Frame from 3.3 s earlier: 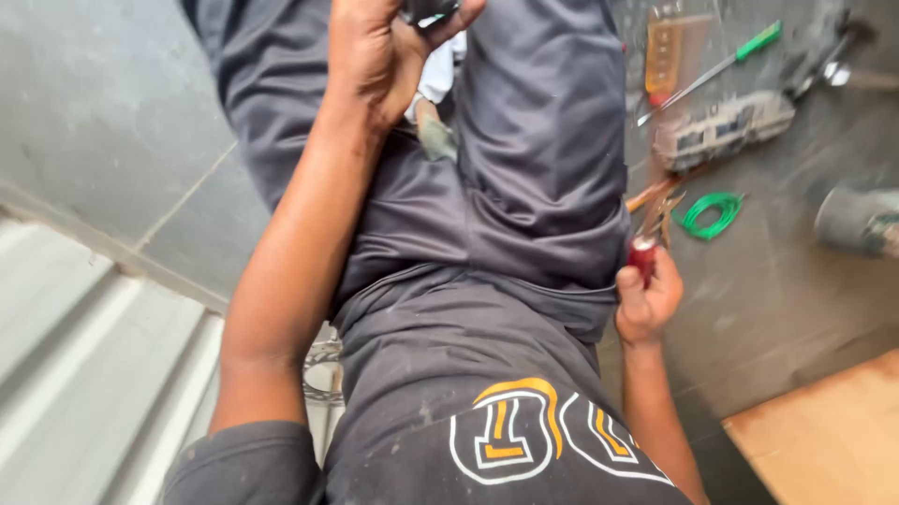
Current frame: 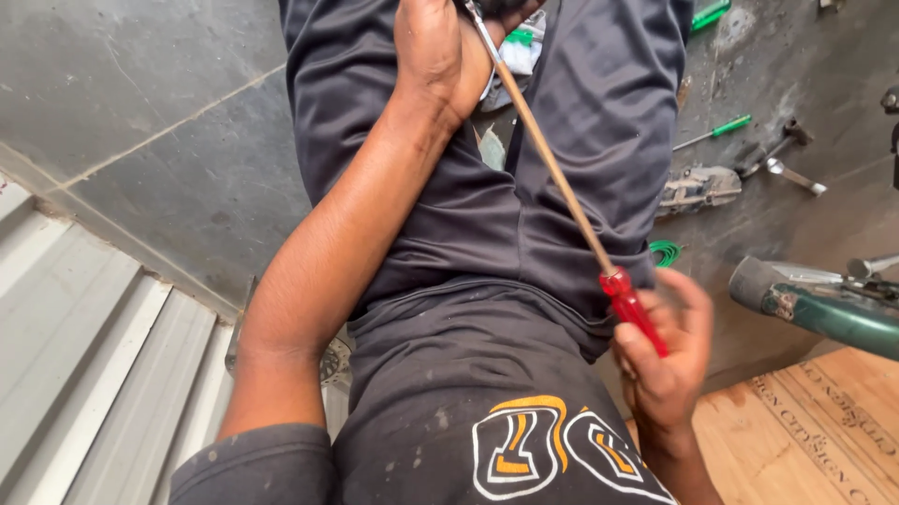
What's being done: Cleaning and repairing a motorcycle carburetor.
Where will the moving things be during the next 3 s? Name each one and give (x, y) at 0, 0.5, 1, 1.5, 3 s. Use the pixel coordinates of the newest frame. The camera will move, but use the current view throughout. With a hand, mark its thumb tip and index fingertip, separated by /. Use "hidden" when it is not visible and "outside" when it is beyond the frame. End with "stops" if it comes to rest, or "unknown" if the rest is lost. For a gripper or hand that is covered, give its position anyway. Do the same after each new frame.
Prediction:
long red-handled screwdriver: (563, 189) (567, 178) (564, 180) (586, 199) (600, 157)
right hand: (633, 320)/(638, 280) (640, 325)/(673, 300) (663, 312)/(644, 288) (691, 330)/(687, 302) (662, 314)/(681, 289)

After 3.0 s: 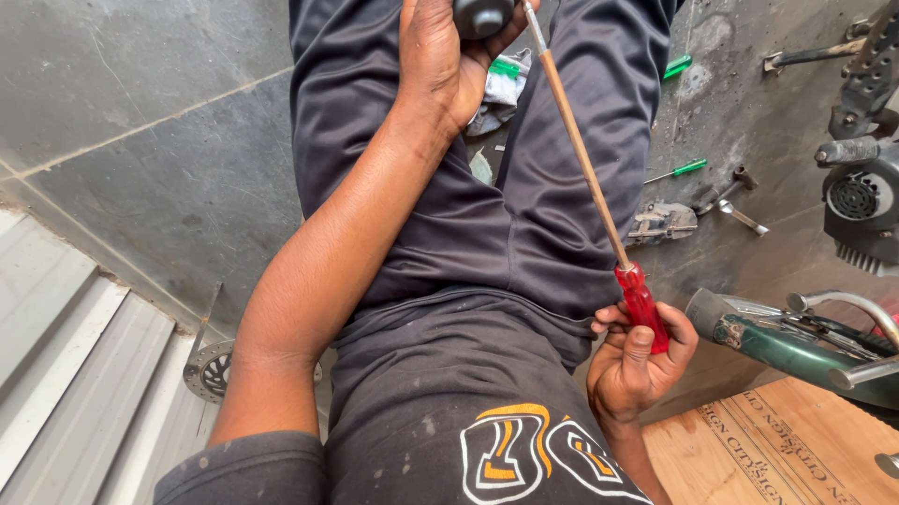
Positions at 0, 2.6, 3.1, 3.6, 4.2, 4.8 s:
metal carburetor: (483, 14) outside outside outside outside (391, 14)
long red-handled screwdriver: (591, 178) hidden hidden (739, 12) (612, 140) (612, 140)

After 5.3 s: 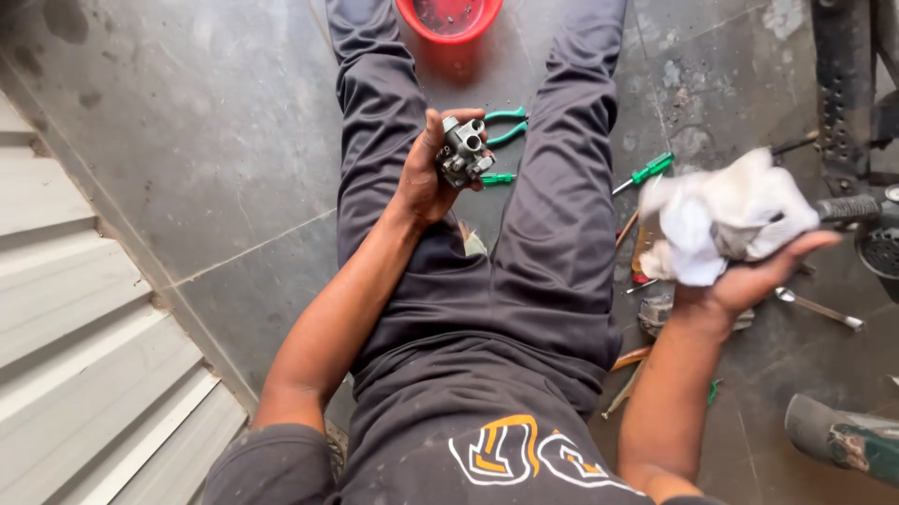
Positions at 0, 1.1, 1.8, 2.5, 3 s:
metal carburetor: (464, 151) (458, 150) (480, 199) (495, 191) hidden
white cleaning rag: (723, 217) (494, 85) (507, 172) (608, 181) (534, 208)
left hand: (424, 112)/(478, 111) (430, 116)/(463, 112) (496, 157)/(498, 171) (480, 145)/(511, 166) (515, 198)/(518, 180)
right hand: (818, 236)/(763, 197) (479, 109)/(482, 96) (493, 224)/(494, 190) (654, 201)/(633, 194) (535, 234)/(526, 194)

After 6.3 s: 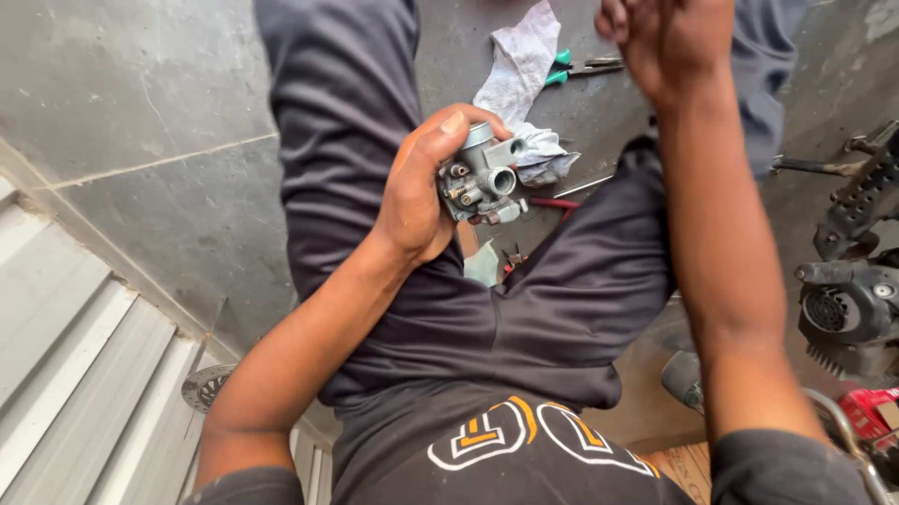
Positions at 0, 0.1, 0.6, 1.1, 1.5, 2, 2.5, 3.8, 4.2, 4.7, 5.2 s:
metal carburetor: (482, 177) (483, 196) (529, 369) (515, 403) (526, 409) (545, 366) (545, 343) (550, 355) stops
small brass jet: hidden hidden hidden (604, 300) (648, 369) (660, 423) (644, 425) (593, 370) (590, 369) (589, 369) (596, 367)
left hand: (452, 119)/(501, 140) (456, 137)/(511, 165) (519, 336)/(551, 341) (497, 368)/(542, 369) (515, 382)/(552, 379) (549, 337)/(577, 335) (555, 312)/(578, 317) (568, 326)/(584, 330) stops

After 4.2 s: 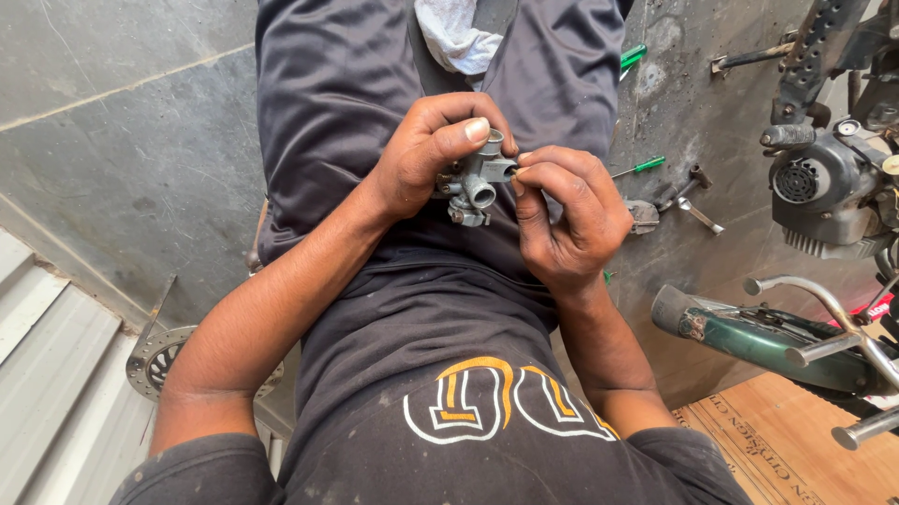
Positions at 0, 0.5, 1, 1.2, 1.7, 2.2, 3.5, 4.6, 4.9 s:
metal carburetor: (475, 177) (476, 178) (474, 175) (471, 175) (451, 160) (430, 147) (494, 150) (448, 158) (472, 153)
small brass jet: (517, 171) (515, 172) (524, 171) (530, 175) hidden hidden hidden hidden (557, 155)
left hand: (479, 129)/(506, 149) (480, 129)/(505, 149) (475, 126)/(503, 146) (472, 122)/(502, 145) (436, 85)/(487, 136) (421, 69)/(472, 134) (505, 158)/(505, 107) (413, 127)/(458, 99) (443, 120)/(486, 100)
right hand: (514, 175)/(526, 169) (513, 176)/(526, 171) (527, 174)/(532, 162) (540, 172)/(542, 165) (528, 177)/(535, 168) (522, 178)/(529, 172) (540, 138)/(529, 116) (580, 131)/(578, 114) (570, 161)/(579, 145)

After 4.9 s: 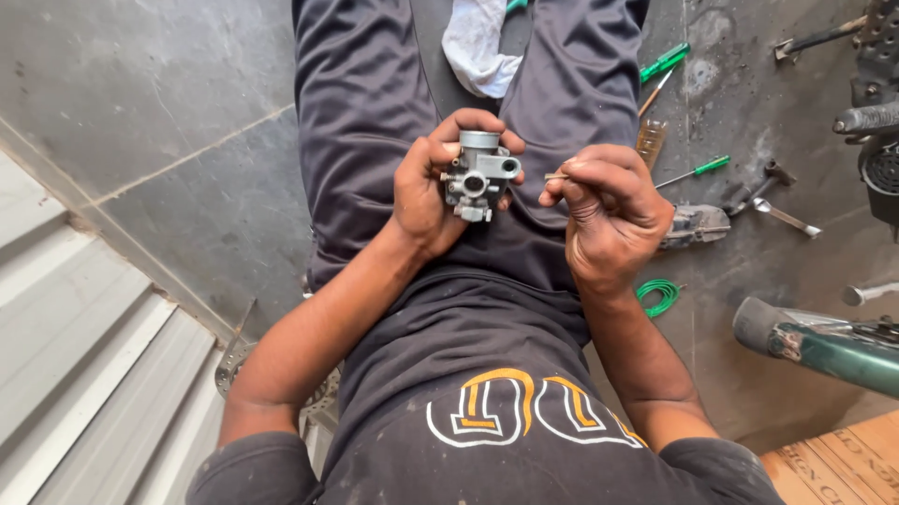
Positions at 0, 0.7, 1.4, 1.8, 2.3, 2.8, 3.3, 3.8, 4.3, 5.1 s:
metal carburetor: (479, 174) (493, 179) (495, 181) (495, 181) (496, 183) (496, 185) (497, 186) (497, 185) (498, 188) (474, 172)
small brass jet: (556, 177) (529, 181) (531, 181) (533, 182) (527, 179) (525, 186) (527, 187) (529, 190) hidden hidden
left hand: (451, 143)/(493, 124) (467, 155)/(508, 131) (470, 159)/(515, 133) (470, 156)/(514, 133) (471, 163)/(514, 136) (471, 167)/(516, 140) (472, 165)/(517, 140) (470, 164)/(515, 139) (471, 167)/(517, 143) (448, 123)/(504, 131)
right hand: (568, 183)/(578, 167) (526, 185)/(544, 188) (523, 186)/(539, 186) (531, 183)/(548, 183) (531, 184)/(555, 177) (528, 192)/(546, 188) (530, 191)/(555, 183) (530, 195)/(569, 178) (531, 199)/(567, 175) (529, 190)/(548, 183)

